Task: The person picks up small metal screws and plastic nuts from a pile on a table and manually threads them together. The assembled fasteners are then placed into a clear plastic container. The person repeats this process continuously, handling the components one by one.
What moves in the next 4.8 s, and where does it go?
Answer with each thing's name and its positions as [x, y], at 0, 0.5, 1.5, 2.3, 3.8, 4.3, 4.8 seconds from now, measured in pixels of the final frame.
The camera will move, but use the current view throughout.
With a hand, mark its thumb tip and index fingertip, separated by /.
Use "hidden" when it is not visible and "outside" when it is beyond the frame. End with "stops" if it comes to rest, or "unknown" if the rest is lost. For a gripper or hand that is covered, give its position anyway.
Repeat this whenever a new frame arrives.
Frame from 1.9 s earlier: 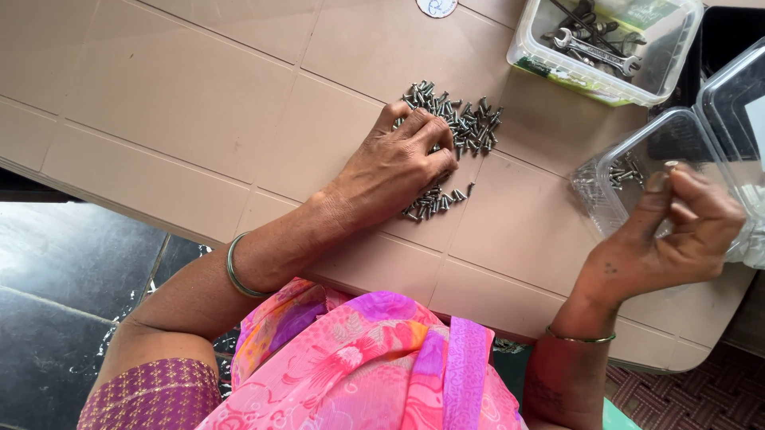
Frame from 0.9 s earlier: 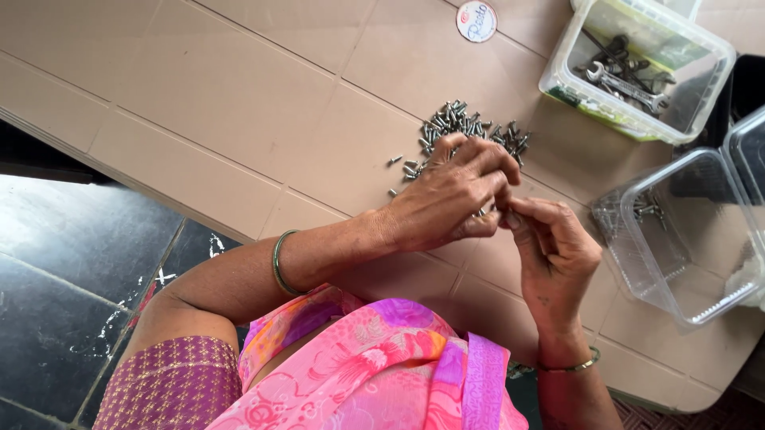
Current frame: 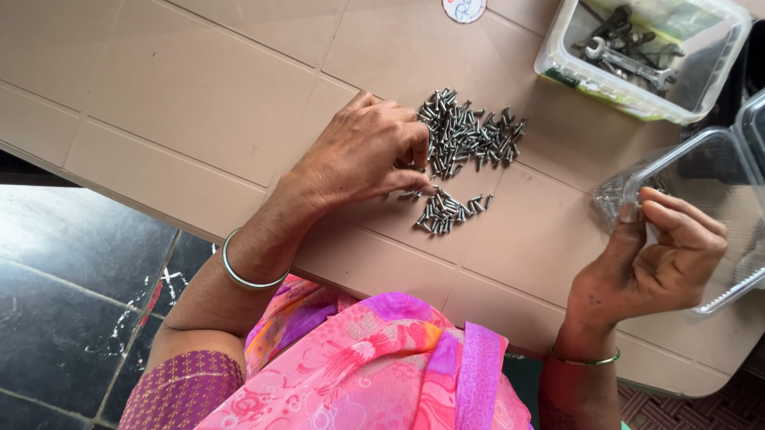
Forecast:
small metal screw: hidden hidden hidden hidden [500, 193] [666, 184] hidden
left hand: [430, 189]/[411, 165] [472, 187]/[464, 169] [446, 205]/[446, 197] [455, 210]/[454, 190] [492, 203]/[492, 180] [471, 222]/[464, 204] [471, 194]/[484, 180]
right hand: [637, 202]/[654, 214] [503, 202]/[522, 185] [624, 190]/[639, 193] [492, 205]/[503, 187] [503, 197]/[517, 192] [697, 187]/[707, 196] [513, 194]/[528, 188]

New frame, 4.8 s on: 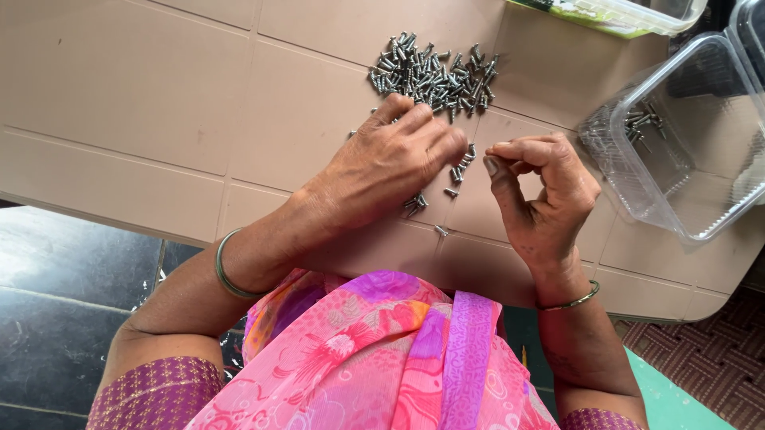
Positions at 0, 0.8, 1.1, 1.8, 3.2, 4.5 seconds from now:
left hand: [445, 161]/[457, 143] [460, 204]/[455, 183] [466, 186]/[458, 170] [450, 147]/[430, 135] [416, 112]/[418, 107] [475, 160]/[470, 150]
right hand: [490, 155]/[505, 147] [660, 111]/[690, 125] [552, 131]/[573, 132] [613, 139]/[615, 140] [495, 139]/[510, 135] [470, 161]/[492, 147]

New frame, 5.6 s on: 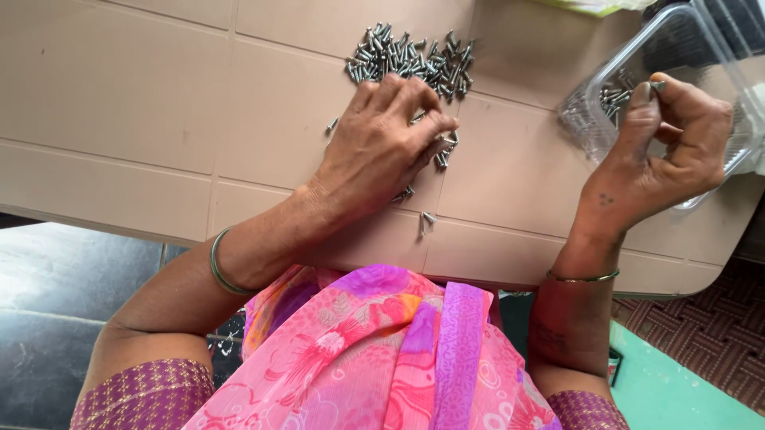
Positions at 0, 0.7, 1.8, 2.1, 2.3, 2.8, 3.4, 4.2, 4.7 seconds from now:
small metal screw: hidden hidden [441, 132] [455, 127] [458, 148] [454, 165] [468, 155] hidden hidden
small metal screw: hidden hidden hidden hidden hidden hidden hidden [442, 131] [456, 146]
left hand: [438, 142]/[447, 125] [441, 142]/[435, 121] [436, 147]/[428, 118] [449, 136]/[438, 118] [449, 134]/[440, 115] [438, 167]/[435, 142] [424, 125]/[426, 117] [437, 138]/[442, 121] [448, 150]/[438, 127]
right hand: [646, 91]/[654, 87] [452, 144]/[455, 126] [465, 152]/[448, 125] [458, 138]/[462, 131] [477, 125]/[483, 122] [459, 163]/[466, 148] [468, 159]/[478, 154] [535, 131]/[562, 146] [454, 162]/[474, 139]

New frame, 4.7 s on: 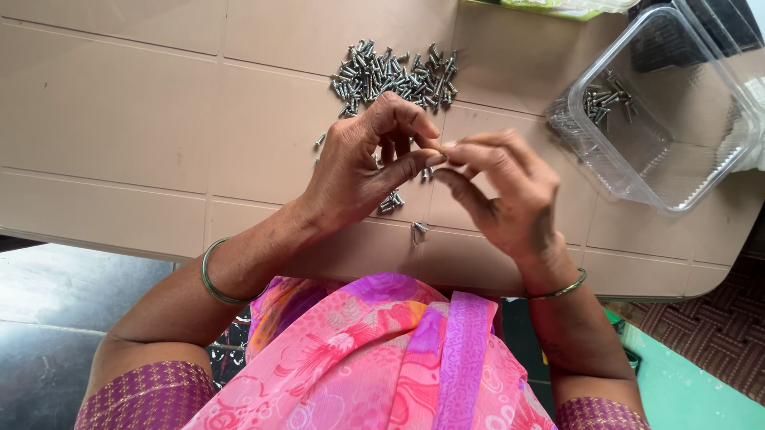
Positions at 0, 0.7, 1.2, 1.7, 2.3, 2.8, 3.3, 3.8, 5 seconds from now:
left hand: [435, 155]/[424, 133] [411, 162]/[407, 156] [436, 147]/[422, 135] [439, 182]/[428, 162] [439, 152]/[418, 135] [418, 160]/[415, 149] [436, 151]/[426, 139] [439, 160]/[425, 148] [452, 172]/[423, 154]
right hand: [442, 166]/[459, 143] [610, 108]/[657, 98] [439, 156]/[444, 133] [578, 104]/[592, 102] [431, 165]/[444, 137] [599, 96]/[614, 100] [434, 163]/[451, 137] [446, 165]/[457, 152] [468, 149]/[492, 145]

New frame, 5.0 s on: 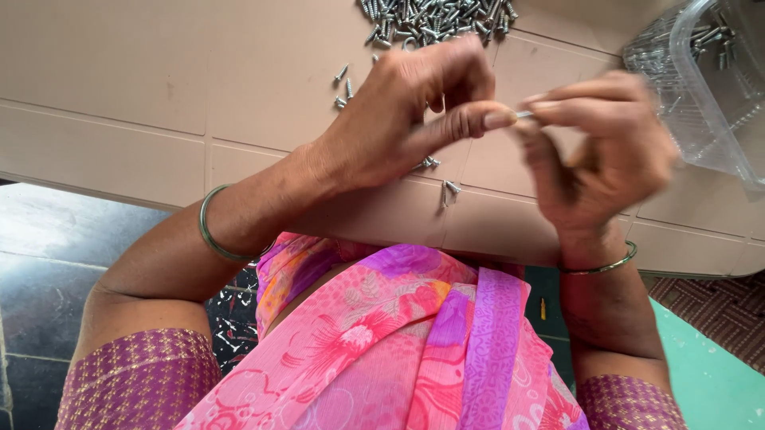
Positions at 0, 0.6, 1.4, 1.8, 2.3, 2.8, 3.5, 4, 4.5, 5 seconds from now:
small metal screw: hidden hidden hidden hidden hidden hidden hidden hidden [474, 90] [572, 95]
left hand: [503, 141]/[468, 114] [486, 176]/[474, 125] [498, 199]/[481, 157] [464, 192]/[463, 175] [474, 128]/[467, 109] [465, 126]/[453, 101] [455, 113]/[450, 74] [460, 99]/[444, 72] [468, 102]/[449, 85] [473, 100]/[444, 78]
right hand: [527, 113]/[559, 110] [669, 79]/[689, 71] [665, 58]/[663, 68] outside [502, 126]/[509, 98] [743, 97]/[739, 100] [499, 115]/[522, 83] [638, 71]/[657, 76] [653, 68]/[681, 65] [575, 92]/[597, 94]

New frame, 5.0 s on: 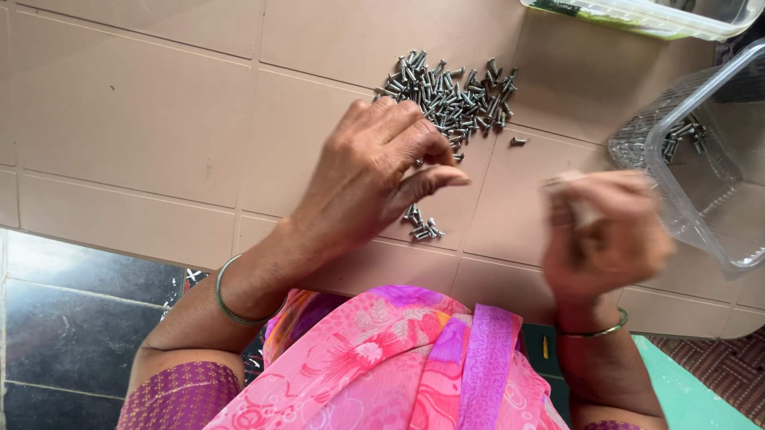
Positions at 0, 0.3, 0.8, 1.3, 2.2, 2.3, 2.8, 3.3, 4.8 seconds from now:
small metal screw: [518, 142] [518, 142] [518, 142] [518, 142] [500, 148] [507, 147] hidden hidden hidden
small metal screw: [552, 182] [733, 155] hidden hidden hidden hidden hidden hidden hidden
left hand: [463, 187]/[437, 166] [426, 202]/[414, 185] [460, 199]/[446, 179] [465, 221]/[439, 199] [494, 136]/[488, 116] [506, 147]/[496, 125] [497, 163]/[486, 148] [445, 175]/[436, 164] [433, 198]/[432, 184]
right hand: [555, 179]/[574, 183] [727, 176]/[740, 165] [521, 185]/[547, 174] [469, 223]/[487, 215] [657, 177]/[688, 178] [620, 176]/[650, 174] [607, 175]/[617, 183] [762, 189]/outside [473, 180]/[489, 171]

